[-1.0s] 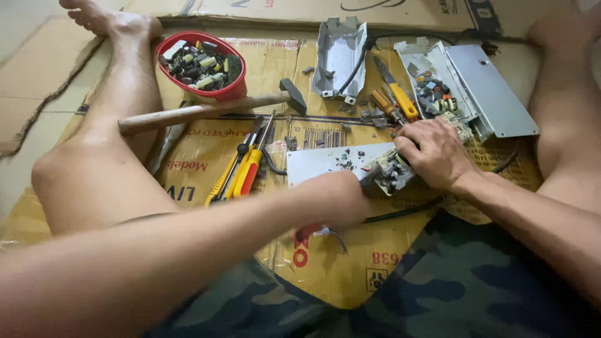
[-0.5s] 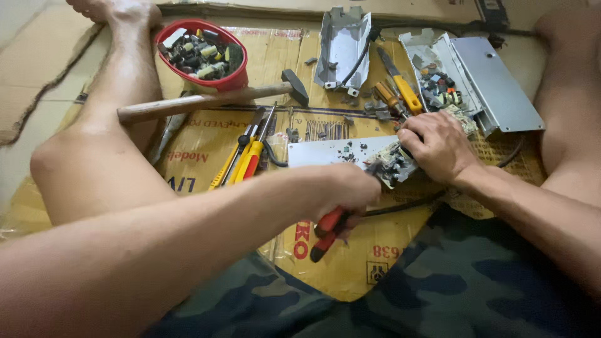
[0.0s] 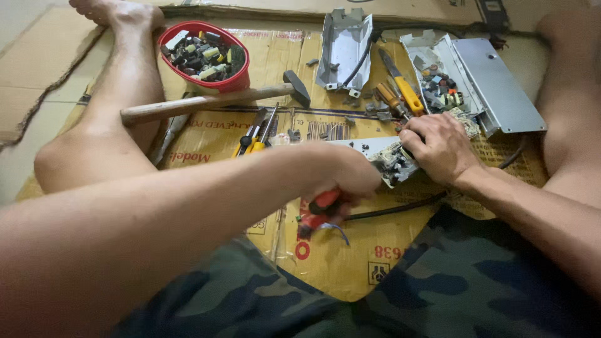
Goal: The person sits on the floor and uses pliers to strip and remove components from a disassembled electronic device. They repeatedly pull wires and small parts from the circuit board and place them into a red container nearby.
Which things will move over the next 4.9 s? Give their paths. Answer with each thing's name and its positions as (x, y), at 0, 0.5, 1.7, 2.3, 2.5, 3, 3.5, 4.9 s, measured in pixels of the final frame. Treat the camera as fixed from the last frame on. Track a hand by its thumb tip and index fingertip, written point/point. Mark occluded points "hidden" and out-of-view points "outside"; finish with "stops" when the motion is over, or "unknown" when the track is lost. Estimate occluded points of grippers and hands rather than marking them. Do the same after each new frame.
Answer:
red-handled pliers: (331, 199) (339, 203) (332, 201) (327, 158) (325, 155) (333, 169) (343, 168) (320, 167)
left hand: (350, 184)/(344, 185) (369, 195)/(365, 199) (362, 188)/(356, 191) (334, 166)/(330, 162) (338, 166)/(331, 160) (351, 172)/(340, 170) (352, 183)/(346, 188) (331, 173)/(326, 166)
right hand: (398, 134)/(408, 144) (397, 133)/(406, 143) (398, 131)/(406, 142) (398, 130)/(408, 141) (398, 128)/(407, 140) (398, 131)/(410, 143) (400, 130)/(411, 141) (373, 146)/(380, 144)

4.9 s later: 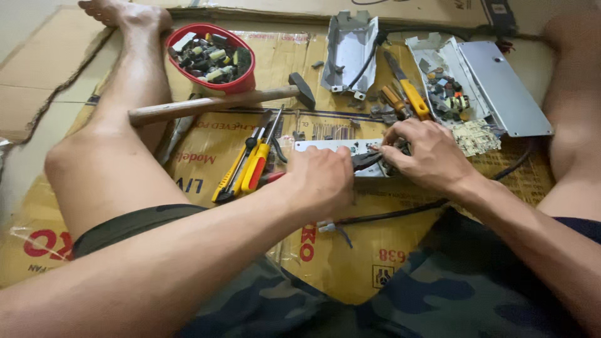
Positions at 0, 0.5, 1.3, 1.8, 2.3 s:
red-handled pliers: (327, 170) (334, 171) (336, 189) (337, 181) (339, 181)
left hand: (339, 177)/(333, 169) (341, 174)/(333, 167) (345, 194)/(328, 190) (361, 178)/(344, 190) (356, 178)/(342, 183)
right hand: (380, 150)/(388, 148) (376, 188)/(391, 162) (397, 139)/(412, 139) (403, 140)/(419, 142) (405, 138)/(420, 141)

